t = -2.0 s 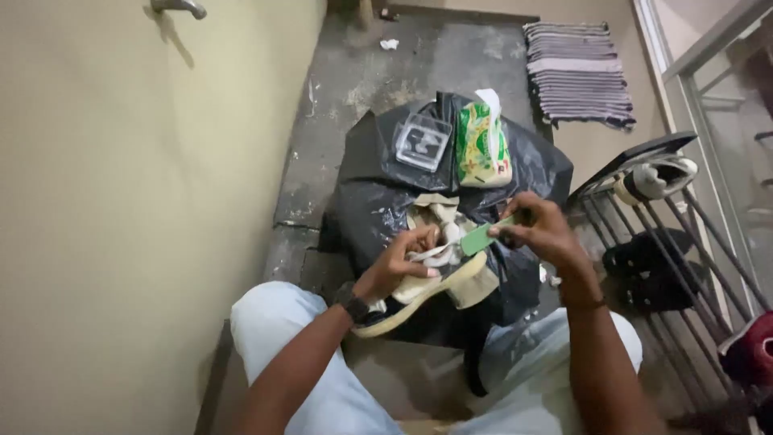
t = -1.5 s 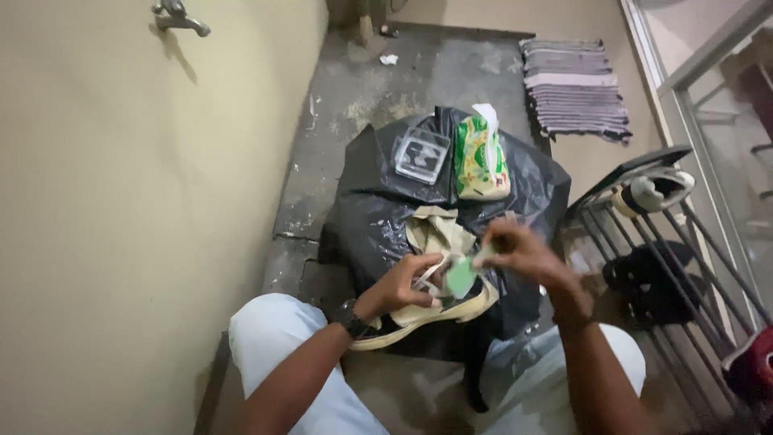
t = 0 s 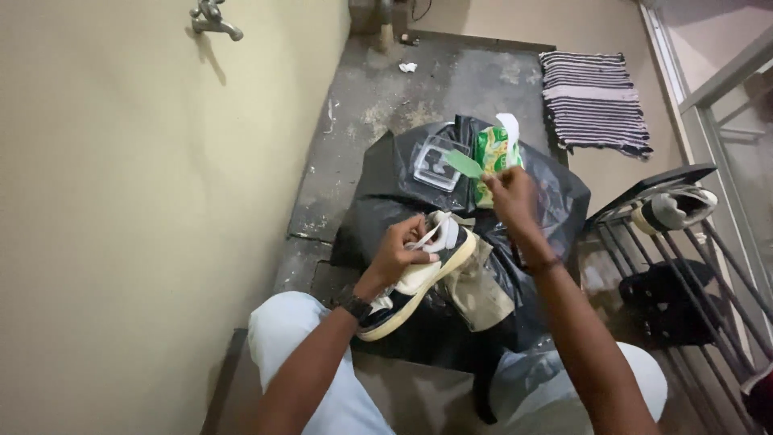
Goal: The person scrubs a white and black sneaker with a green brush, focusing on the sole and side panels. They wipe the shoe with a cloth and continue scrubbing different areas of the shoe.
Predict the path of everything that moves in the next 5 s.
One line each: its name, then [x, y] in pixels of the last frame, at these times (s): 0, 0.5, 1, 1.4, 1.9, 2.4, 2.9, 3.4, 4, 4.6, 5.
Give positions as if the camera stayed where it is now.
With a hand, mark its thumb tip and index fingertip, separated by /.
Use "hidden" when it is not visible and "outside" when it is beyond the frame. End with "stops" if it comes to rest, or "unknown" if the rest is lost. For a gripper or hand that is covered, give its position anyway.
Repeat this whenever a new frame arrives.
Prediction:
white and black sneaker: [418, 275] [403, 261] [403, 260] [423, 266] [445, 276] [442, 277] [437, 279] [441, 281] [440, 290] [428, 285] [424, 283]
green scrubbing brush: [467, 167] [433, 160] [441, 157] [495, 182] [498, 247] [482, 264] [472, 275] [504, 252] [486, 273] [485, 264] [492, 254]
left hand: [435, 257]/[422, 243] [422, 230]/[410, 222] [423, 231]/[412, 220] [436, 238]/[431, 219] [457, 241]/[463, 236] [464, 234]/[457, 244] [457, 238]/[448, 252] [461, 248]/[459, 262] [461, 264]/[457, 264] [459, 256]/[446, 271] [456, 253]/[441, 270]
right hand: [477, 176]/[491, 182] [438, 163]/[447, 162] [446, 161]/[458, 168] [513, 200]/[514, 196] [519, 235]/[519, 229] [509, 250]/[502, 233] [490, 259]/[492, 244] [526, 237]/[524, 218] [503, 256]/[499, 239] [504, 254]/[502, 240] [507, 250]/[509, 235]

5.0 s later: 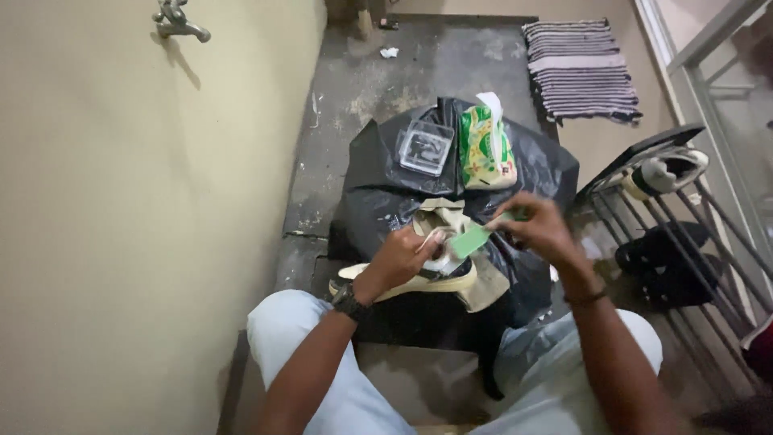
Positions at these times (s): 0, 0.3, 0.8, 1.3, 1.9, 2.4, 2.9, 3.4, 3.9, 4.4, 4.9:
white and black sneaker: [408, 273] [404, 275] [406, 272] [407, 273] [407, 274] [415, 267] [420, 271] [422, 272] [420, 270] [420, 258] [423, 262]
green scrubbing brush: [473, 239] [449, 270] [468, 241] [478, 239] [449, 273] [463, 255] [484, 242] [468, 268] [456, 279] [460, 264] [487, 252]
left hand: [438, 241]/[425, 259] [440, 244]/[426, 260] [436, 238]/[423, 256] [438, 238]/[423, 257] [443, 242]/[429, 260] [445, 236]/[430, 255] [442, 232]/[433, 252] [437, 228]/[424, 250] [434, 225]/[423, 248] stops
right hand: [488, 235]/[490, 219] [464, 261]/[468, 243] [486, 239]/[490, 245] [492, 240]/[502, 245] [457, 265]/[471, 265] [477, 247]/[488, 246] [493, 238]/[507, 240] [481, 256]/[495, 258] [464, 270]/[481, 268] [474, 252]/[492, 254] [495, 243]/[513, 244]

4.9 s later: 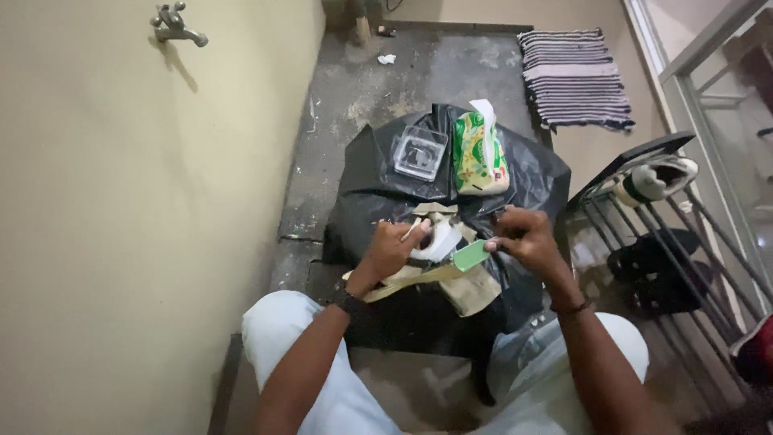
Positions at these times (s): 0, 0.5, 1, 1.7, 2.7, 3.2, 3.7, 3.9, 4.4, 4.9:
white and black sneaker: [413, 263] [422, 269] [421, 271] [422, 272] [424, 274] [436, 272] [452, 247] [462, 243] [452, 235] [445, 235]
green scrubbing brush: [475, 253] [471, 254] [463, 263] [474, 237] [476, 237] [480, 229] [488, 209] [502, 191] [493, 189] [486, 192]
left hand: [420, 225]/[413, 248] [425, 233]/[416, 256] [420, 230]/[413, 255] [426, 235]/[418, 257] [429, 237]/[420, 262] [436, 232]/[425, 257] [446, 220]/[439, 233] [450, 207]/[448, 221] [417, 183]/[425, 198] [433, 225]/[421, 202]
right hand: [482, 243]/[500, 244] [479, 243]/[496, 250] [469, 253]/[482, 257] [483, 230]/[494, 237] [477, 231]/[489, 238] [484, 221]/[492, 234] [501, 209]/[480, 213] [511, 198]/[494, 205] [507, 202]/[500, 212] [496, 209]/[490, 212]

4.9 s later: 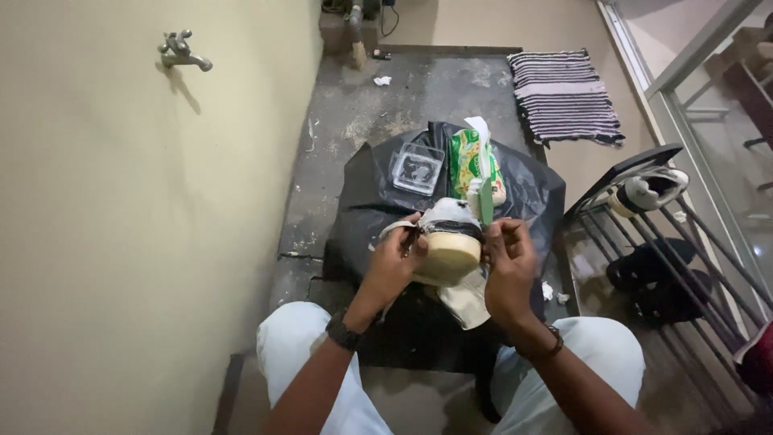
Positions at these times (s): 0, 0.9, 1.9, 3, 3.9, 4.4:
white and black sneaker: [444, 248] [428, 250] [407, 252] [399, 253] [392, 252] [395, 260]
green scrubbing brush: [484, 205] [457, 227] [438, 253] [441, 272] [440, 267] [438, 262]
left hand: [433, 238]/[421, 215] [444, 279]/[446, 255] [383, 245]/[401, 225] [371, 246]/[393, 227] [363, 245]/[378, 226] [368, 251]/[385, 236]
right hand: [494, 223]/[489, 225] [470, 242]/[471, 244] [443, 263]/[448, 269] [446, 285]/[449, 295] [444, 285]/[447, 294] [439, 279]/[445, 288]

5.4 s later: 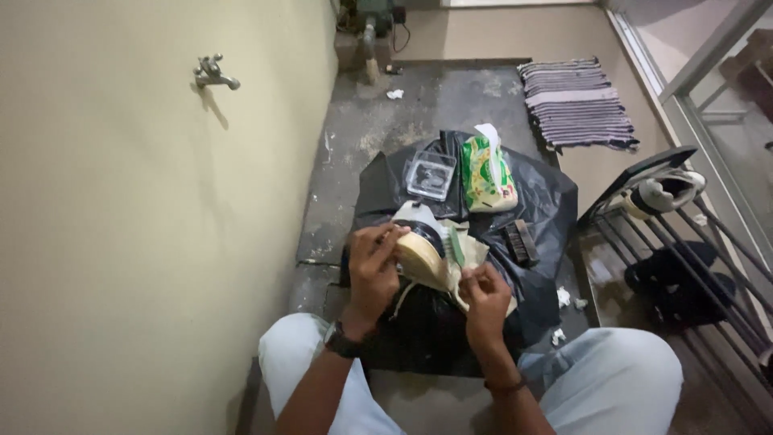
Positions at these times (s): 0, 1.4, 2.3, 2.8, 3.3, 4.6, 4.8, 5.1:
green scrubbing brush: [457, 250] [437, 256] [429, 247] [418, 232] [432, 245] [425, 240] [451, 279] [421, 234]
left hand: [393, 245]/[407, 227] [379, 241]/[392, 221] [381, 240]/[392, 219] [390, 240]/[396, 223] [387, 240]/[396, 216] [381, 236]/[393, 216] [376, 238]/[385, 214] [381, 237]/[393, 215]
right hand: [466, 266]/[468, 280] [447, 266]/[452, 273] [437, 257]/[445, 263] [429, 245]/[438, 251] [443, 256]/[449, 261] [435, 253]/[442, 253] [459, 290]/[466, 303] [431, 246]/[440, 253]

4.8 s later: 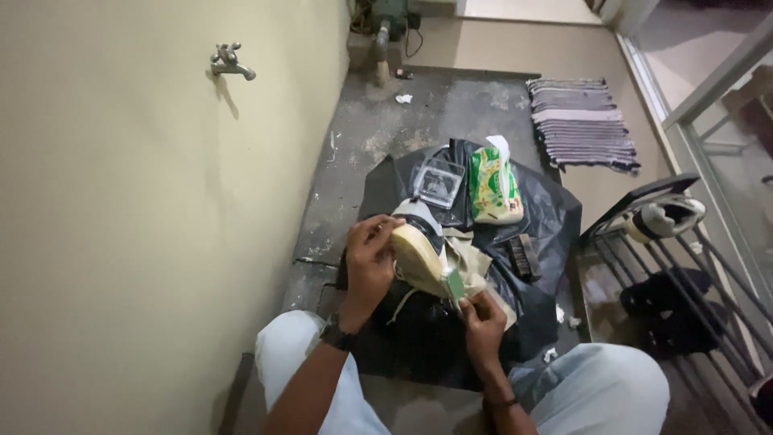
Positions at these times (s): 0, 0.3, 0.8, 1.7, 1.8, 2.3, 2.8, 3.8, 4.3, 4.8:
green scrubbing brush: [455, 288] [429, 241] [430, 233] [454, 267] [454, 251] [455, 281] [452, 277] [459, 289] stops
left hand: [388, 241]/[400, 218] [393, 240]/[408, 219] [391, 242]/[404, 222] [387, 241]/[403, 220] [392, 244]/[406, 224] [387, 243]/[404, 222] [386, 251]/[408, 226] [416, 256]/[405, 218] [413, 254]/[404, 221] [412, 251]/[401, 217]
right hand: [463, 299]/[469, 312] [439, 253]/[447, 261] [438, 244]/[446, 252] [460, 283]/[465, 296] [460, 268]/[465, 282] [462, 300]/[466, 319] [457, 299]/[457, 310] [461, 309]/[461, 317] [463, 309]/[467, 327] [463, 305]/[463, 316]

